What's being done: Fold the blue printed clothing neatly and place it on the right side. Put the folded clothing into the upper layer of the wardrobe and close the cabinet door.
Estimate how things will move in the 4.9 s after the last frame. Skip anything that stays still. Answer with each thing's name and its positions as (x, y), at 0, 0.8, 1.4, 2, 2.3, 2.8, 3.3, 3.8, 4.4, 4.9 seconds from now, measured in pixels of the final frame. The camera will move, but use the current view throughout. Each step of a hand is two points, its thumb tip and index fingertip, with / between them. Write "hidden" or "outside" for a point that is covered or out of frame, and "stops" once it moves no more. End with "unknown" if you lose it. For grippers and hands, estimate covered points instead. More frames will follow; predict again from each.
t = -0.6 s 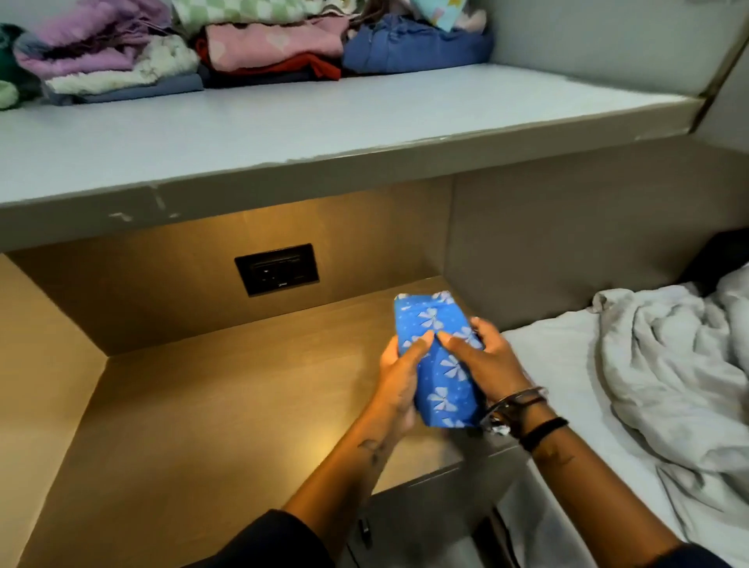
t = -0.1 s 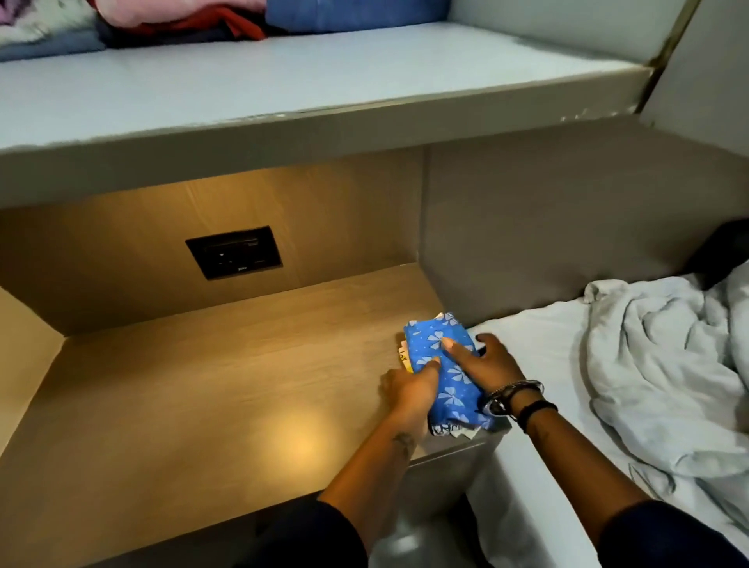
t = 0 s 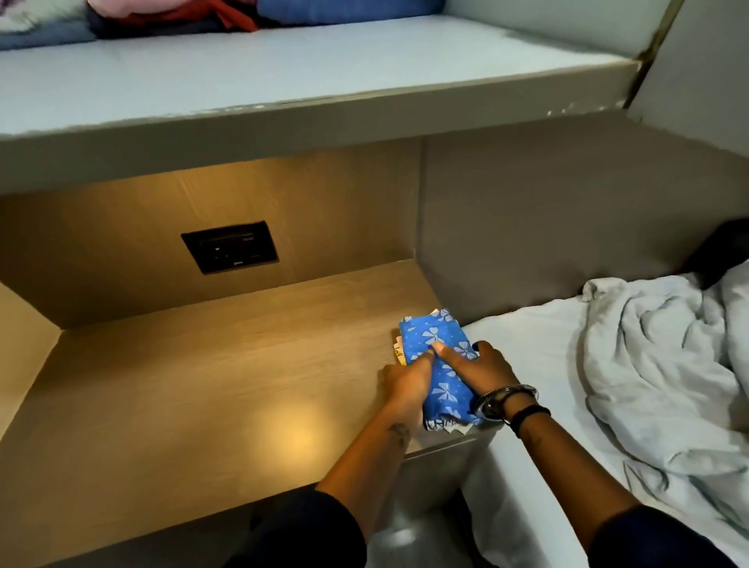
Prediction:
blue bow-print clothing: (440, 365) outside outside outside hidden hidden hidden hidden hidden hidden
stack of folded patterned clothes: (428, 382) (347, 504) (405, 6) (412, 47) (411, 41) (411, 32) (411, 24) stops
left hand: (438, 354)/(430, 365) outside/(375, 546) outside outside outside unknown
right hand: (435, 342)/(457, 358) outside/(378, 545) outside outside unknown

